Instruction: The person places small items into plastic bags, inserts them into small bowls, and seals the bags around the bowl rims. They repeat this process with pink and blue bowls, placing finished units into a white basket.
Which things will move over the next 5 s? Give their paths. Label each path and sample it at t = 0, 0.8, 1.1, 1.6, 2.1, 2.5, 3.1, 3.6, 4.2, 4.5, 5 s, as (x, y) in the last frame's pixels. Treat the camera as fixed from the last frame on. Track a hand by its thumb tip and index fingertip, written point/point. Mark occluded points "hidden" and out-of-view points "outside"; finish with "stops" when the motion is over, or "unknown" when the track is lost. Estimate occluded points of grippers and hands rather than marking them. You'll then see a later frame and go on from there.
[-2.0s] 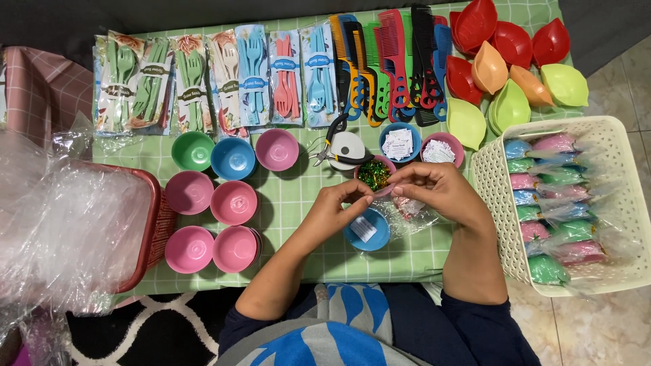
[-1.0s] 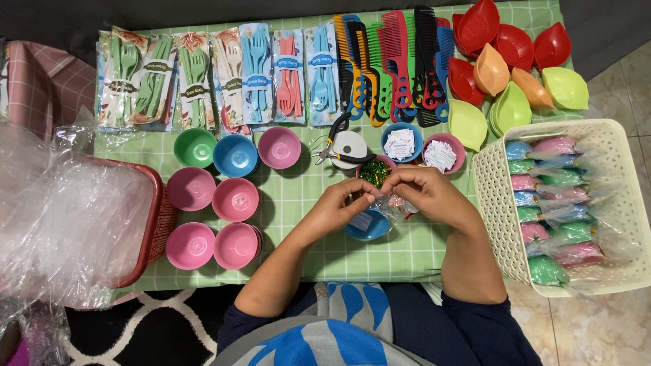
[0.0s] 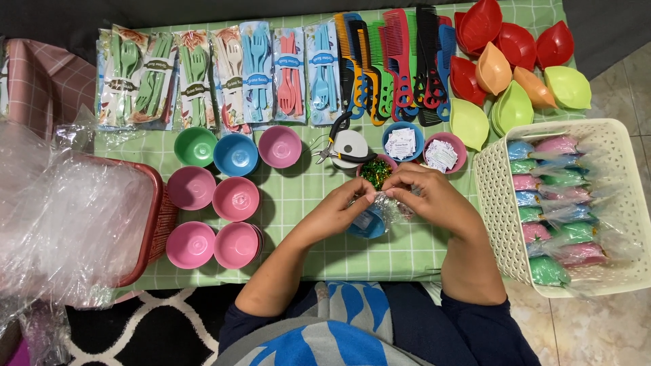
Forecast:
blue bowl in clear plastic bag: (368, 221) (375, 210) (377, 197) (367, 200) (364, 202) (365, 203) (364, 200) stops
left hand: (373, 196)/(374, 203) (374, 193)/(376, 190) (364, 185)/(365, 182) (355, 181)/(354, 180) (358, 180)/(363, 173) (367, 185)/(364, 176) (356, 179)/(356, 179) (349, 175)/(348, 180) (349, 173)/(354, 176) (352, 175)/(357, 178) (361, 183)/(361, 180)
right hand: (387, 193)/(383, 191) (386, 197)/(387, 155) (387, 198)/(389, 154) (363, 192)/(361, 183) (368, 180)/(364, 171) (373, 176)/(365, 167) (365, 186)/(376, 146) (357, 185)/(359, 183) (360, 180)/(358, 180) (362, 179)/(359, 178) (369, 175)/(362, 168)

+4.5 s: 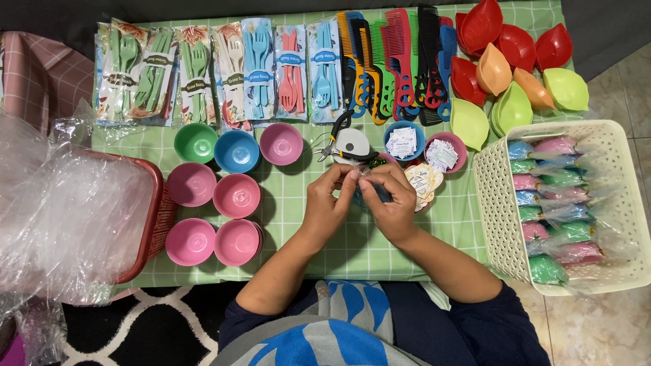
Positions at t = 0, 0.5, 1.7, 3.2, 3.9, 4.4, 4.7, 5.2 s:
left hand: (354, 173)/(358, 176) (363, 181)/(363, 178) (349, 174)/(349, 177) (357, 175)/(361, 177) (368, 183)/(363, 180) (351, 172)/(351, 177) stops
right hand: (364, 178)/(361, 176) (371, 173)/(364, 166) (357, 184)/(359, 182) (366, 173)/(362, 176) (377, 175)/(363, 164) (358, 183)/(361, 180) (350, 186)/(355, 186) (356, 183)/(356, 185)

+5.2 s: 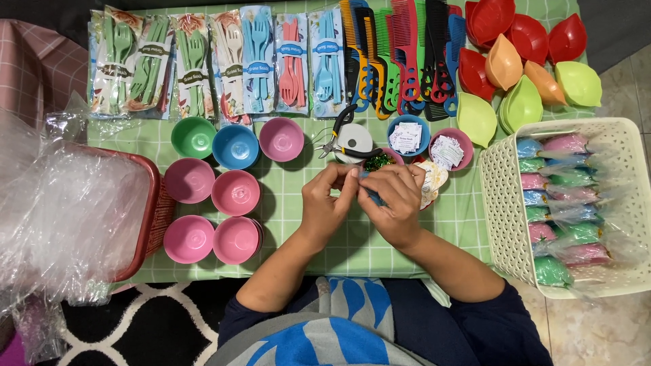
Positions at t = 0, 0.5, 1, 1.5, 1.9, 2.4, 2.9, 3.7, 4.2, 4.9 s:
blue bowl in clear plastic bag: (370, 193) (365, 192) (363, 189) (356, 188) (368, 202) (375, 231) (369, 217) (348, 200) stops
gold twist tie: hidden hidden hidden hidden hidden hidden hidden hidden (386, 169) (377, 187)
left hand: (354, 170)/(357, 175) (354, 172)/(358, 179) (362, 180)/(369, 175) (360, 183)/(357, 169) (372, 194)/(375, 183) (385, 208)/(389, 201) (372, 194)/(378, 202) (342, 166)/(350, 174) (364, 180)/(370, 187) (368, 180)/(372, 187)
right hand: (359, 183)/(359, 185) (366, 187)/(363, 182) (371, 179)/(367, 178) (370, 181)/(368, 155) (379, 185)/(373, 186) (390, 201)/(386, 203) (405, 163)/(399, 158) (384, 173)/(392, 176) (392, 176)/(394, 174) (381, 194)/(379, 191)

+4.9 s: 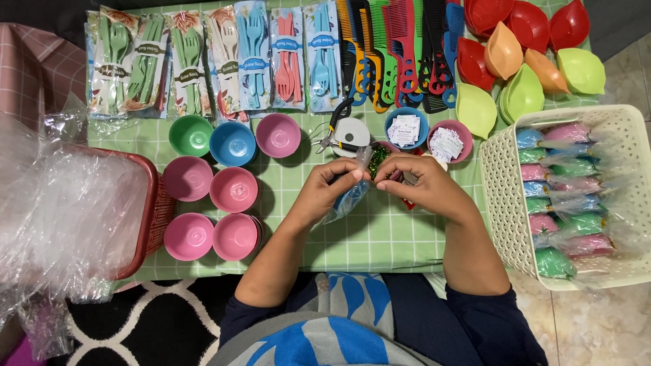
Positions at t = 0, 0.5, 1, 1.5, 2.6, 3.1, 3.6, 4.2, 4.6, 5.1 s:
blue bowl in clear plastic bag: (349, 196) (349, 192) (366, 209) (367, 208) (362, 194) (358, 195) (361, 189) (363, 188) (366, 203) (368, 194)
left hand: (364, 173)/(369, 180) (357, 169)/(363, 173) (372, 188)/(375, 194) (375, 199)/(376, 194) (361, 178)/(365, 173) (356, 171)/(354, 168) (355, 165)/(353, 159) (367, 176)/(360, 156) (366, 187)/(357, 159) (371, 179)/(353, 159)
right hand: (378, 187)/(376, 184) (387, 173)/(386, 171) (378, 196)/(382, 195) (381, 194)/(383, 192) (369, 179)/(363, 167) (365, 173)/(358, 173) (368, 166)/(364, 167) (366, 171)/(367, 167) (370, 173)/(366, 167) (373, 166)/(381, 164)

